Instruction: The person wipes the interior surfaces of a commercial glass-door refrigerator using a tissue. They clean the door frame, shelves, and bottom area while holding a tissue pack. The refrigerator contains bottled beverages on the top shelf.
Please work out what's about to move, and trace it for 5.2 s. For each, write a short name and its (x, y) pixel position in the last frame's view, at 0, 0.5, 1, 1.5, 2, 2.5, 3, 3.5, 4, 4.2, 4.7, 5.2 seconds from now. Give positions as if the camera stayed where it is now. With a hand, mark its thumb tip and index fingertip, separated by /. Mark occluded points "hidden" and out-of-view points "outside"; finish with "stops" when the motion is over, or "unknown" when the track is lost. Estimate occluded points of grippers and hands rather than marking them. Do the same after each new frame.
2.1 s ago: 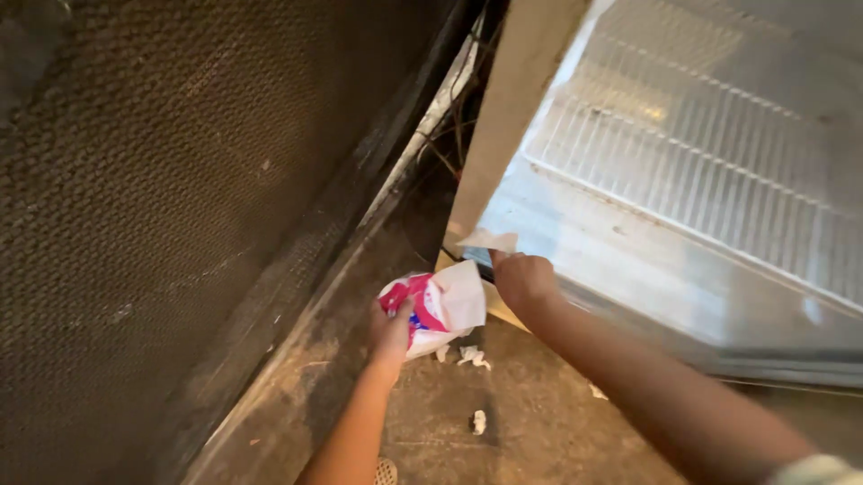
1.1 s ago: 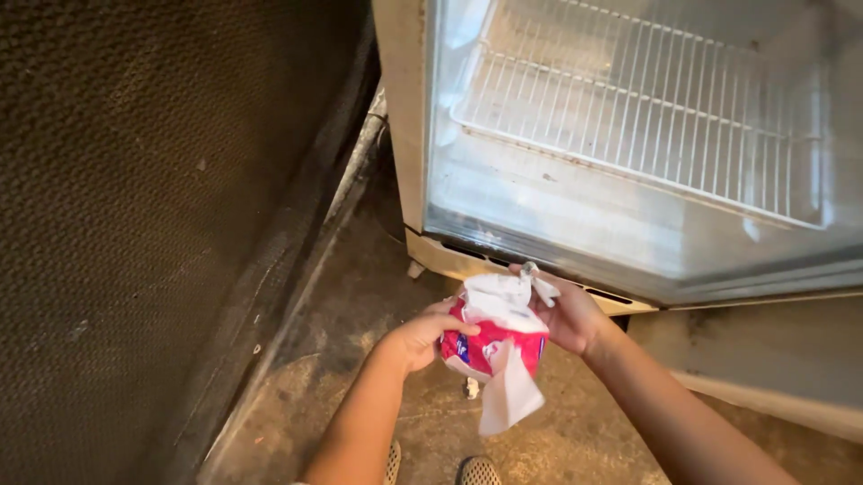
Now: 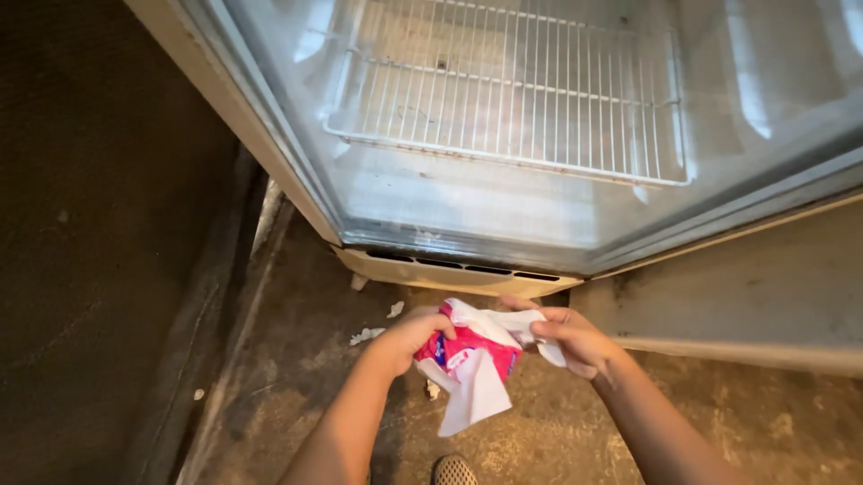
pink and white tissue pack: (468, 346) (469, 341) (447, 356) (462, 343) (448, 342) (444, 323) (472, 309) (458, 321) (448, 315) (442, 321) (431, 305) (458, 302)
crumpled white wiping tissue: (538, 333) (536, 312) (542, 270) (587, 291) (604, 273) (577, 270) (561, 291) (582, 275) (571, 269) (605, 268) (554, 281) (548, 283)
left hand: (451, 333)/(458, 326) (452, 331)/(460, 326) (428, 341)/(435, 337) (446, 327)/(452, 322) (437, 329)/(442, 325) (432, 314)/(438, 308) (459, 294)/(465, 287) (446, 310)/(452, 299) (434, 306)/(440, 295) (431, 308)/(438, 298) (425, 297)/(433, 290) (447, 292)/(453, 284)
right hand: (531, 325)/(507, 319) (558, 295)/(548, 289) (558, 256)/(562, 248) (625, 268)/(621, 257) (620, 269)/(613, 257) (614, 268)/(608, 258) (604, 286)/(608, 279) (597, 282)/(594, 276) (587, 267)/(581, 264) (609, 264)/(609, 260) (578, 277)/(569, 277) (591, 262)/(591, 254)

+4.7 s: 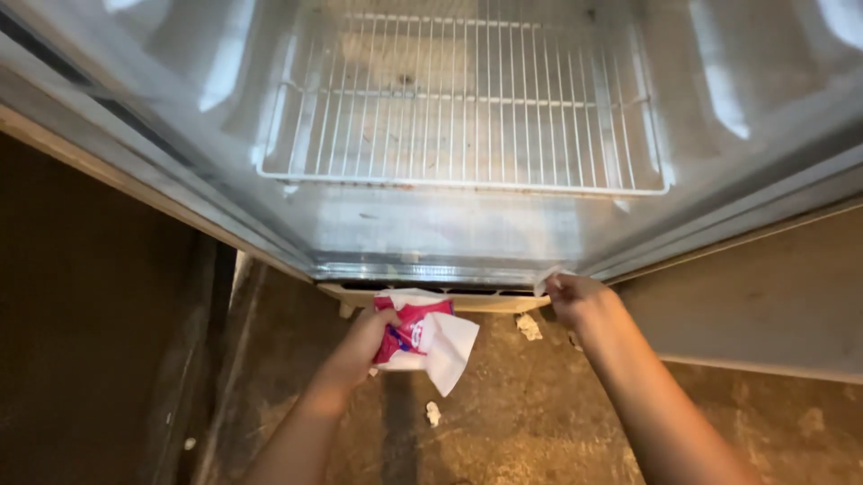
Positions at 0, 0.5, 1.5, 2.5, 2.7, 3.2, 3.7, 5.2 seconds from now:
pink and white tissue pack: (410, 327) (437, 322) (355, 333) (367, 338) (361, 338) (325, 347) (313, 337) (318, 330)
crumpled white wiping tissue: (547, 279) (534, 288) (480, 282) (484, 293) (481, 282) (461, 233) (443, 242) (408, 219)
left hand: (401, 320)/(410, 310) (423, 314)/(431, 303) (341, 331)/(343, 313) (346, 339)/(351, 319) (342, 338)/(345, 319) (305, 351)/(310, 331) (292, 338)/(298, 320) (299, 331)/(307, 319)
right hand: (571, 272)/(562, 273) (576, 262)/(576, 253) (488, 281)/(489, 272) (493, 289)/(490, 272) (487, 283)/(486, 259) (470, 225)/(468, 227) (462, 229)/(454, 231) (423, 213)/(414, 215)

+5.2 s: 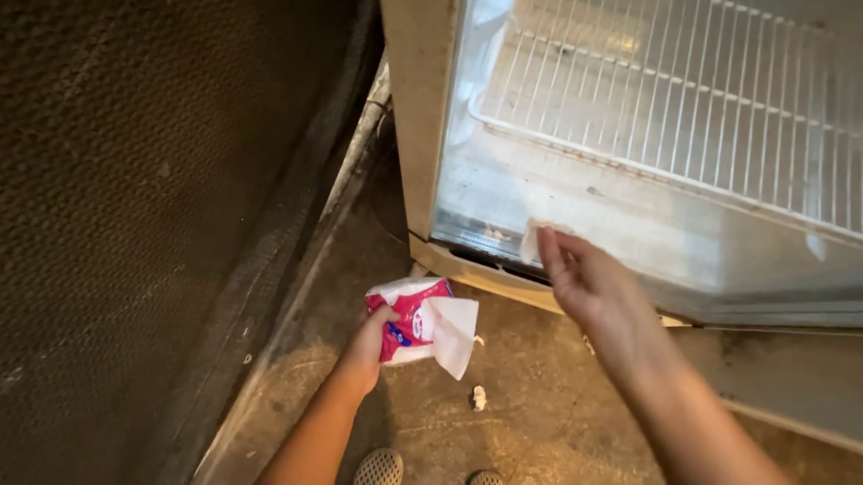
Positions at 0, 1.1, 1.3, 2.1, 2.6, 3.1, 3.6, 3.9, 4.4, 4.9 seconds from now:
pink and white tissue pack: (410, 319) (397, 326) (395, 329) (377, 319) (393, 342) (409, 357) (455, 386) (537, 428) outside outside
crumpled white wiping tissue: (534, 238) (488, 254) (499, 207) (438, 224) (553, 273) (489, 260) (700, 340) (712, 385) (707, 440) (662, 437)
left hand: (394, 315)/(401, 304) (381, 324)/(389, 315) (379, 321)/(386, 307) (361, 318)/(369, 309) (377, 336)/(381, 322) (391, 355)/(396, 350) (437, 378)/(441, 362) (520, 421)/(521, 400) outside/(648, 429) outside/(659, 464)
right hand: (553, 238)/(541, 236) (507, 245)/(507, 243) (527, 204)/(518, 200) (453, 214)/(468, 209) (504, 229)/(508, 228) (522, 251)/(523, 250) (712, 342)/(728, 343) (720, 400)/(729, 394) (709, 456)/(716, 437) (670, 467)/(654, 447)

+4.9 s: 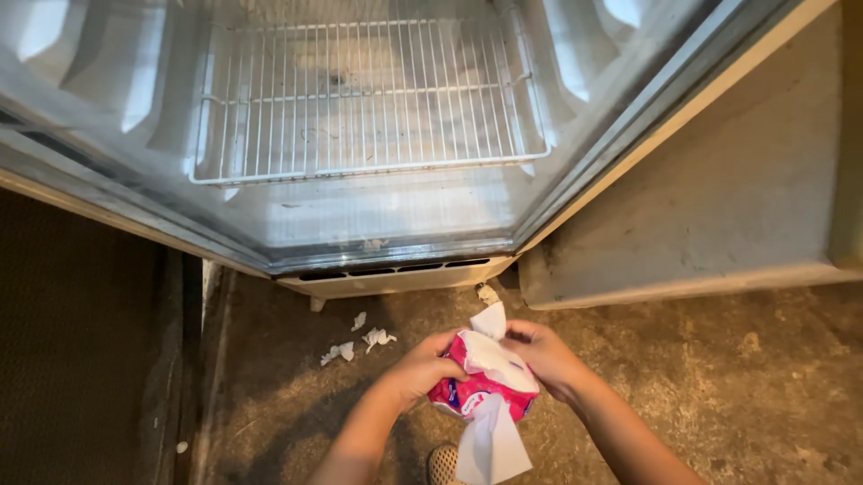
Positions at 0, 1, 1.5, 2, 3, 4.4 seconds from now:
pink and white tissue pack: (485, 377) (449, 351) (437, 360) (412, 339) (366, 345) (42, 352)
crumpled white wiping tissue: (491, 321) (534, 216) (534, 215) (496, 241) (462, 242) (413, 107)
left hand: (465, 376)/(483, 341) (433, 349)/(443, 324) (422, 357)/(433, 333) (395, 339)/(403, 323) (348, 339)/(356, 323) outside
right hand: (501, 340)/(490, 331) (537, 217)/(539, 212) (546, 207)/(545, 206) (532, 224)/(536, 217) (485, 221)/(478, 220) (468, 132)/(438, 94)

